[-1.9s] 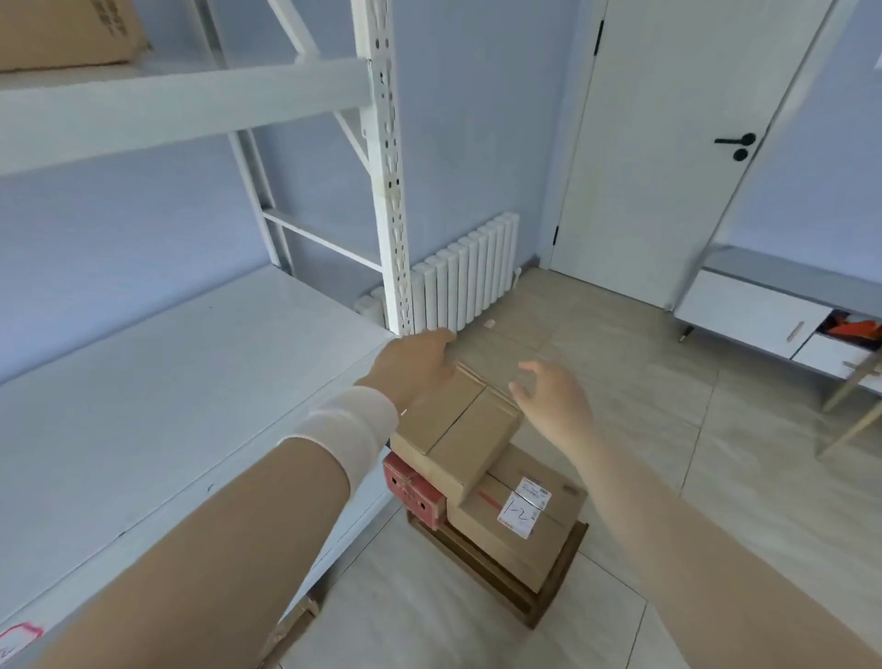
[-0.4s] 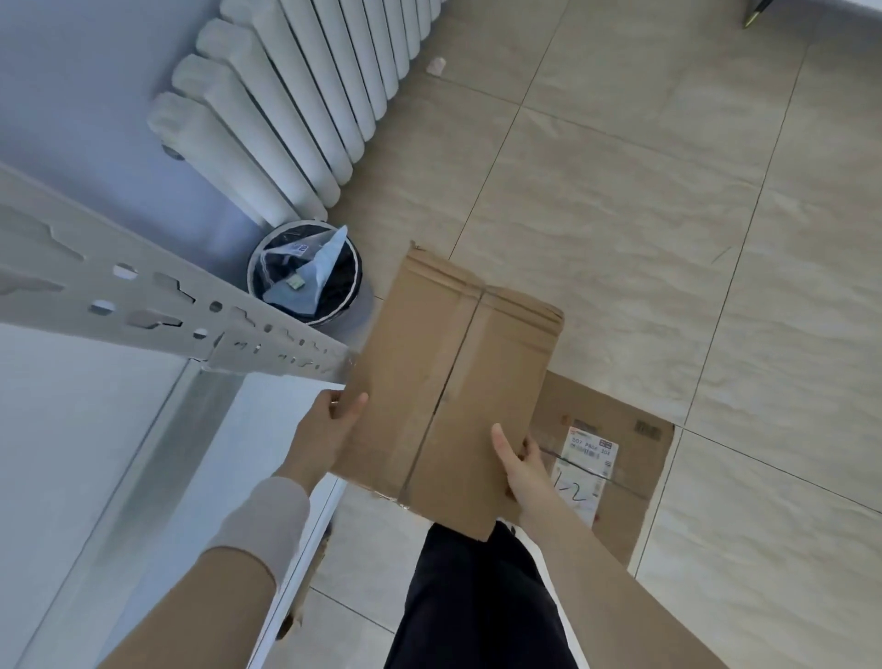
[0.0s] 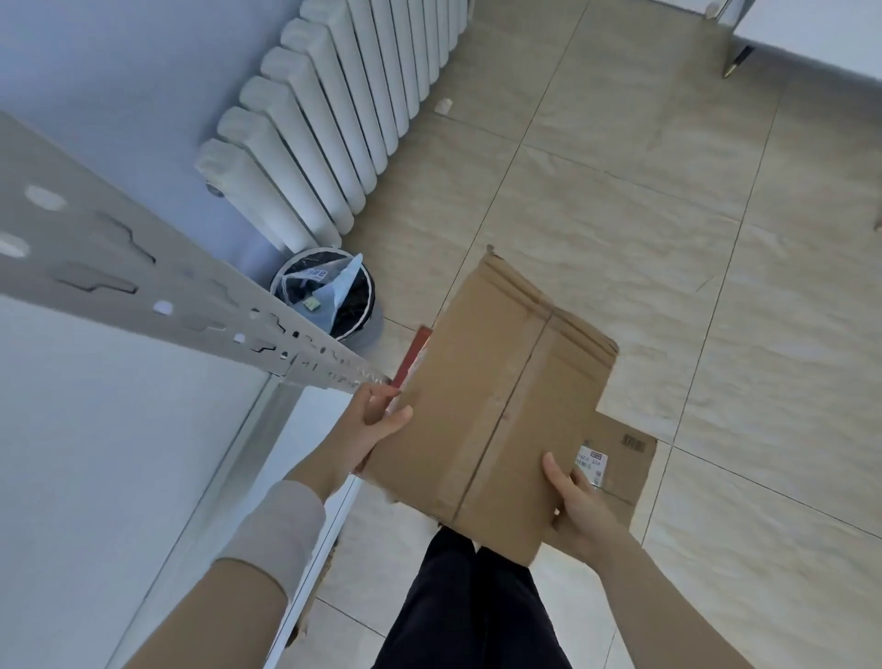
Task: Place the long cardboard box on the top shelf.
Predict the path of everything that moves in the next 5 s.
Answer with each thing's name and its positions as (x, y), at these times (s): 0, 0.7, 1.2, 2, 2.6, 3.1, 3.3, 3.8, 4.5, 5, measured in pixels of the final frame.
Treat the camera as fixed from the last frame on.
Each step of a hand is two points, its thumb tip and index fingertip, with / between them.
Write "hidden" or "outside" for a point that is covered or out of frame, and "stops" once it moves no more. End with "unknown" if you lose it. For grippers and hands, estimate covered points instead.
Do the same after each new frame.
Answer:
long narrow cardboard box: (493, 407) (683, 362) (703, 411) (774, 624) outside hidden hidden hidden hidden hidden
left hand: (413, 407)/(402, 399) (661, 454)/(565, 309) (637, 441)/(591, 348) outside/(658, 588) outside unknown
right hand: (541, 454)/(536, 449) (672, 389)/(651, 383) (682, 444)/(680, 416) (807, 644)/(761, 559) outside unknown

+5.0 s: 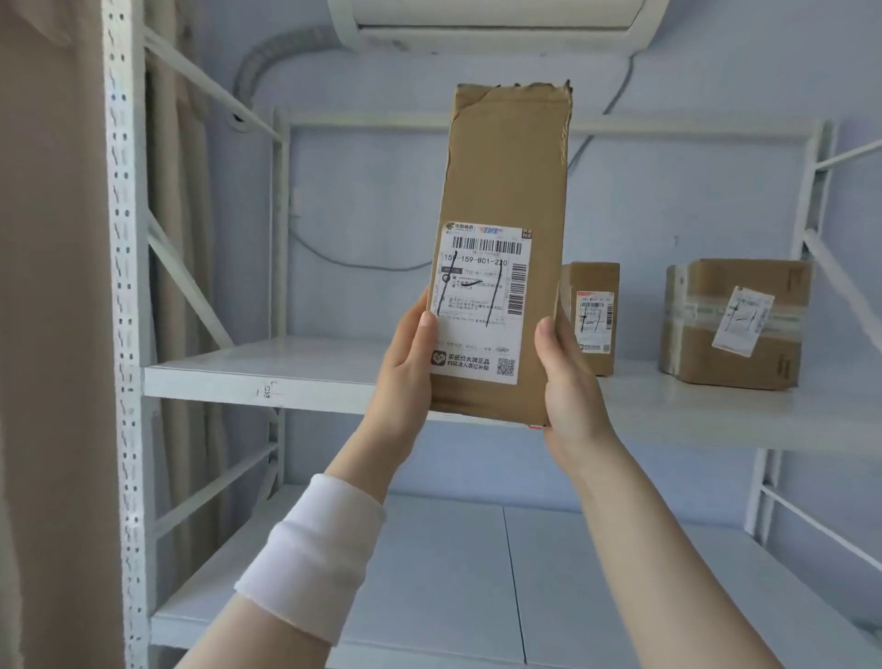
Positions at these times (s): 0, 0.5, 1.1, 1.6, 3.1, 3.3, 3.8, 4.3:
long narrow cardboard box: (502, 255) (476, 270) (474, 294) (473, 296) (465, 296) (457, 298) (457, 298) hidden
left hand: (428, 311)/(448, 289) (433, 315)/(446, 297) (453, 342)/(456, 322) (457, 340)/(456, 334) (457, 357)/(448, 337) (458, 368)/(452, 347) (525, 449)/(530, 417) outside/(813, 646)
right hand: (532, 311)/(531, 281) (502, 317)/(508, 295) (487, 342)/(479, 330) (488, 340)/(486, 337) (475, 353)/(492, 345) (478, 370)/(494, 354) (554, 456)/(576, 432) outside

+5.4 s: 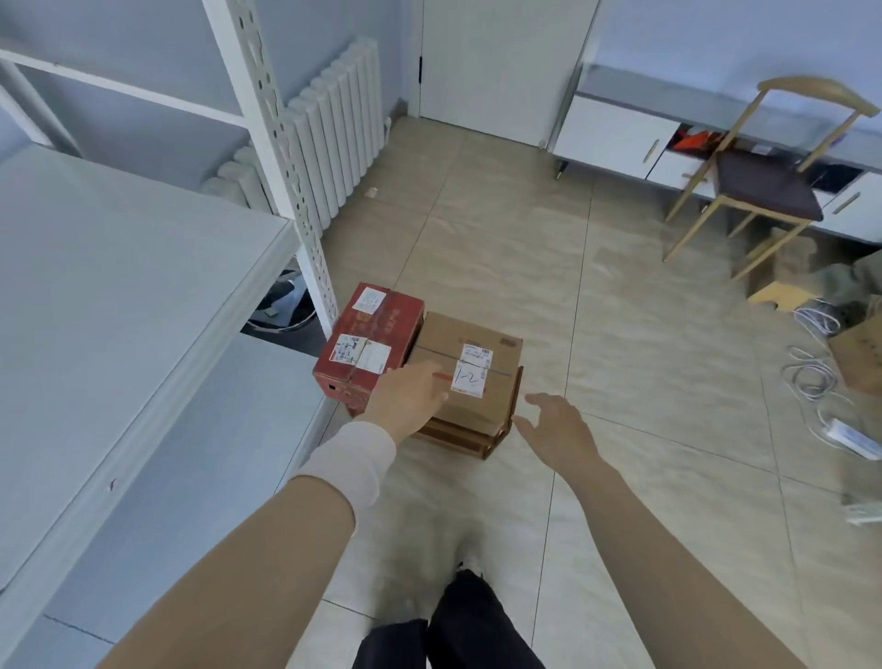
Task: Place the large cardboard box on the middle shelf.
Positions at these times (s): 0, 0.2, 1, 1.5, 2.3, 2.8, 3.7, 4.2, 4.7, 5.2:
large brown cardboard box: (463, 375) (463, 375) (463, 375) (466, 373) (485, 365) (497, 292) (442, 361) (387, 435) (325, 358) (119, 273)
left hand: (444, 389)/(439, 362) (458, 366)/(450, 346) (439, 352)/(423, 344) (439, 344)/(428, 329) (452, 331)/(430, 330) (452, 267)/(426, 264) (396, 386)/(354, 404) (336, 497)/(272, 539) (277, 433)/(205, 478) (44, 366)/outside
right hand: (516, 414)/(523, 395) (527, 384)/(536, 372) (518, 371)/(529, 381) (505, 374)/(509, 383) (532, 364)/(532, 372) (554, 287)/(554, 295) (483, 318)/(482, 315) (422, 379)/(415, 360) (367, 298)/(355, 276) (206, 227)/(201, 196)

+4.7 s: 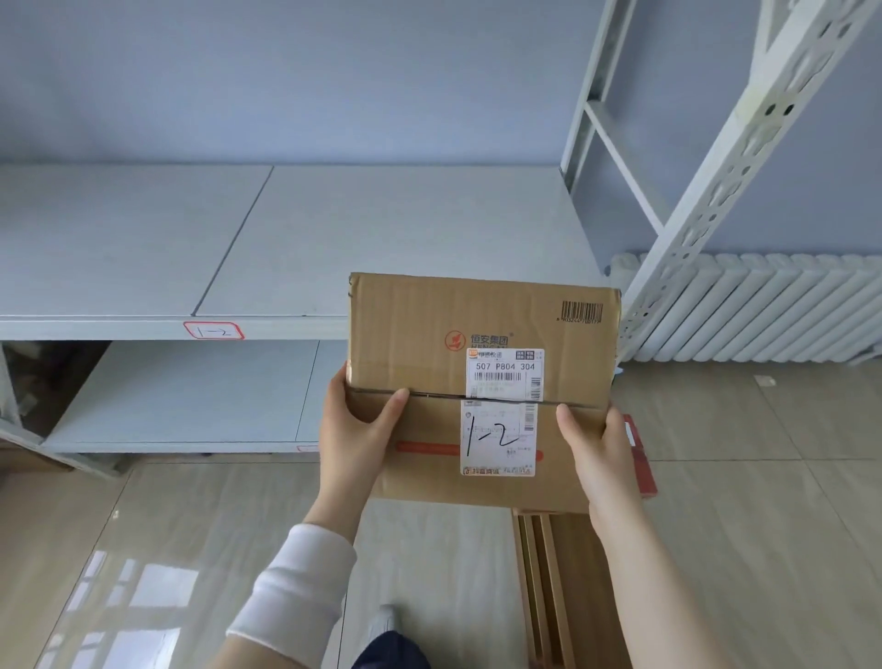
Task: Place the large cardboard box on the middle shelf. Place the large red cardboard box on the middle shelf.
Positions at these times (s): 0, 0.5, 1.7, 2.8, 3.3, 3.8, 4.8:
large brown cardboard box: (480, 393) (462, 238) (500, 208) (494, 166) (491, 160) (489, 149) hidden
left hand: (403, 388)/(362, 362) (393, 250)/(356, 224) (448, 279)/(398, 249) (449, 214)/(417, 200) (448, 215)/(408, 194) (449, 252)/(413, 226) (545, 519)/(510, 471)
right hand: (557, 401)/(579, 383) (532, 261)/(558, 244) (542, 282)/(566, 252) (530, 221)/(544, 206) (525, 221)/(552, 201) (525, 262)/(565, 235) (602, 545)/(633, 501)

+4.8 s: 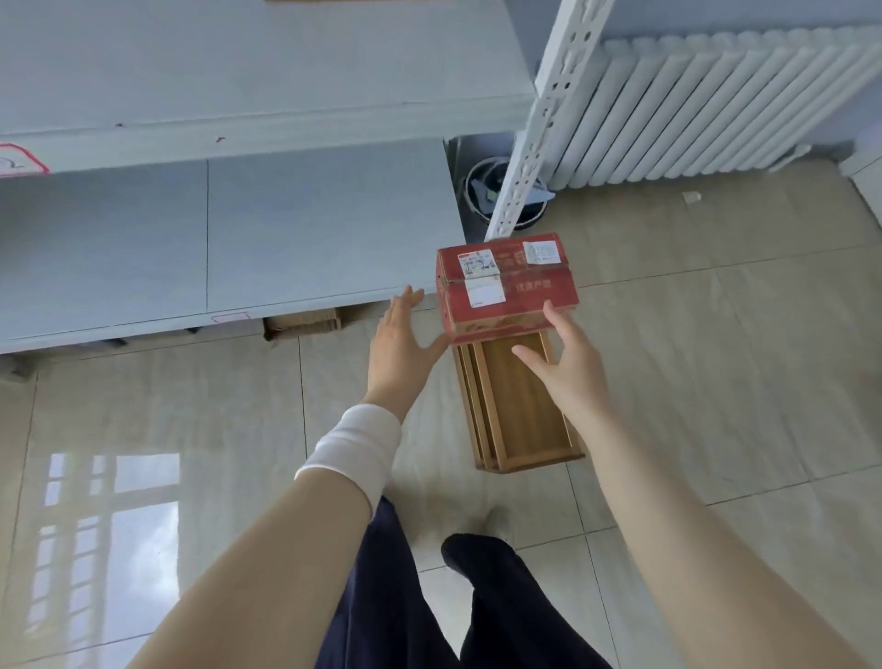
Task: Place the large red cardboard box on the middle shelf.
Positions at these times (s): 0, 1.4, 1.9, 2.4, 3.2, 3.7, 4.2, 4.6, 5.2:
large red cardboard box: (506, 287) (506, 287) (497, 289) (500, 297) (567, 423) (502, 473) (391, 506) (310, 393) (115, 215)
left hand: (454, 328)/(417, 287) (555, 342)/(515, 324) (465, 294)/(435, 301) (466, 311)/(458, 314) (532, 467)/(517, 476) (443, 574)/(430, 582) (289, 645)/(283, 649) (174, 505)/(170, 512) outside
right hand: (513, 343)/(546, 298) (626, 326)/(636, 302) (571, 282)/(579, 284) (571, 290)/(569, 290) (677, 419)/(670, 414) (614, 475)/(611, 464) (497, 507)/(497, 488) (414, 380)/(422, 364) (211, 166)/(254, 191)

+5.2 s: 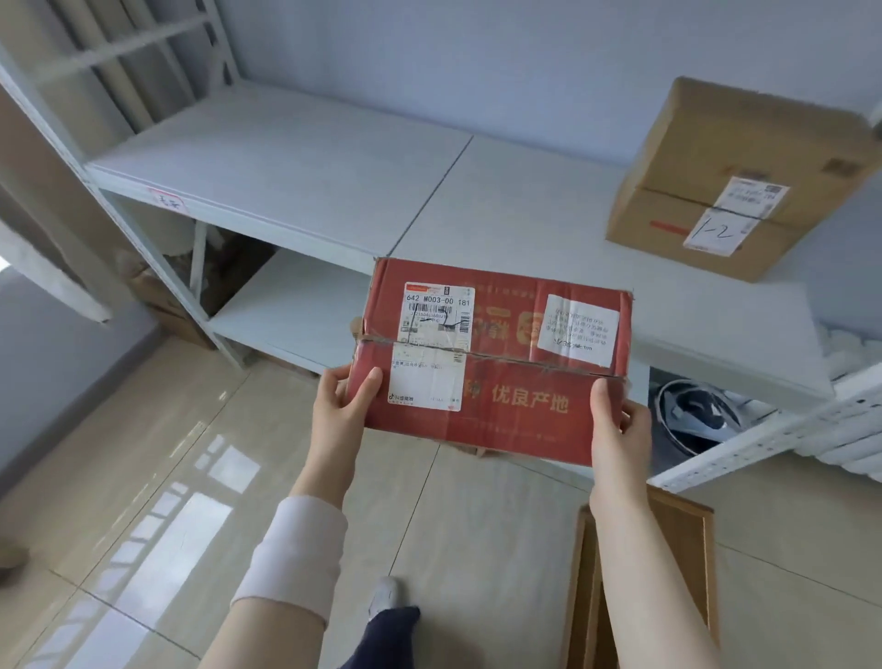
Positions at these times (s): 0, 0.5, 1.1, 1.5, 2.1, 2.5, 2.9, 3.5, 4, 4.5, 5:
large red cardboard box: (492, 360) (460, 221) (492, 161) (492, 179) (499, 172) (506, 154) (505, 149) (509, 144) (509, 144) (509, 144) (512, 152)
left hand: (377, 369)/(368, 375) (366, 195)/(358, 216) (410, 178)/(406, 169) (417, 205)/(411, 199) (435, 213)/(421, 188) (451, 182)/(437, 163) (455, 177)/(444, 154) (424, 251)/(408, 226) (387, 328)/(377, 304) (438, 261)/(420, 230) (457, 192)/(429, 150)
right hand: (602, 378)/(603, 394) (560, 253)/(563, 272) (557, 214)/(569, 223) (538, 239)/(552, 241) (537, 245)/(560, 228) (543, 212)/(567, 196) (542, 204)/(569, 195) (512, 281)/(555, 267) (446, 353)/(485, 336) (509, 277)/(545, 260) (532, 204)/(564, 187)

